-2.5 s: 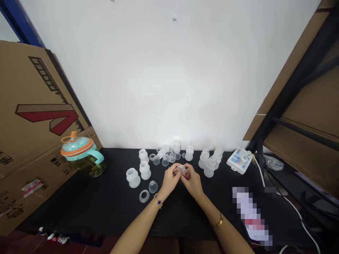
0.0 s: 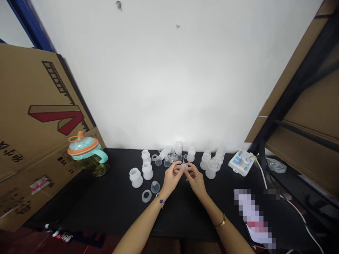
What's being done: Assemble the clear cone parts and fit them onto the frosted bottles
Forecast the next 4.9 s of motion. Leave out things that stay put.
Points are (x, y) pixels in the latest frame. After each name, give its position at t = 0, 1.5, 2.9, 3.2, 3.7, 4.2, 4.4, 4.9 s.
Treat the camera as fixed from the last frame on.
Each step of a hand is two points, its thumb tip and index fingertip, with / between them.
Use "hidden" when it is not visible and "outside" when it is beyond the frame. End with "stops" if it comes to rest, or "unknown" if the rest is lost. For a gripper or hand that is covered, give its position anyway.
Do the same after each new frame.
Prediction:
frosted bottle: (147, 171) (147, 171) (147, 171) (147, 171) (147, 171) (148, 171) (148, 170) (173, 169)
left hand: (184, 168)/(182, 163) (184, 167)/(182, 164) (181, 167)/(184, 163) (169, 162)/(171, 155) (159, 162)/(157, 156) (158, 162)/(160, 155) (160, 161)/(162, 155) (172, 163)/(173, 159)

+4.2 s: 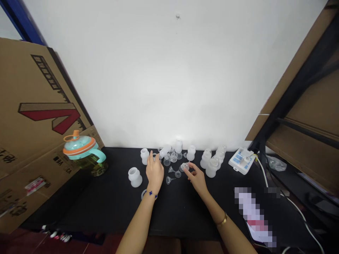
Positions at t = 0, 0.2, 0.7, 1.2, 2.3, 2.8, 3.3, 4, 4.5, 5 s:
clear cone with collar ring: (184, 167) (184, 167) (186, 167) (185, 171) (192, 164) (189, 164) stops
frosted bottle: (147, 170) (148, 170) (173, 168) (179, 173) (183, 169) stops
left hand: (158, 161)/(159, 154) (160, 160)/(162, 153) (172, 162)/(173, 158) (179, 167)/(179, 158) (187, 173)/(183, 163) (186, 175)/(186, 164) stops
right hand: (185, 168)/(186, 164) (185, 168)/(186, 164) (189, 165)/(187, 166) (186, 167)/(182, 171) (192, 162)/(191, 162) stops

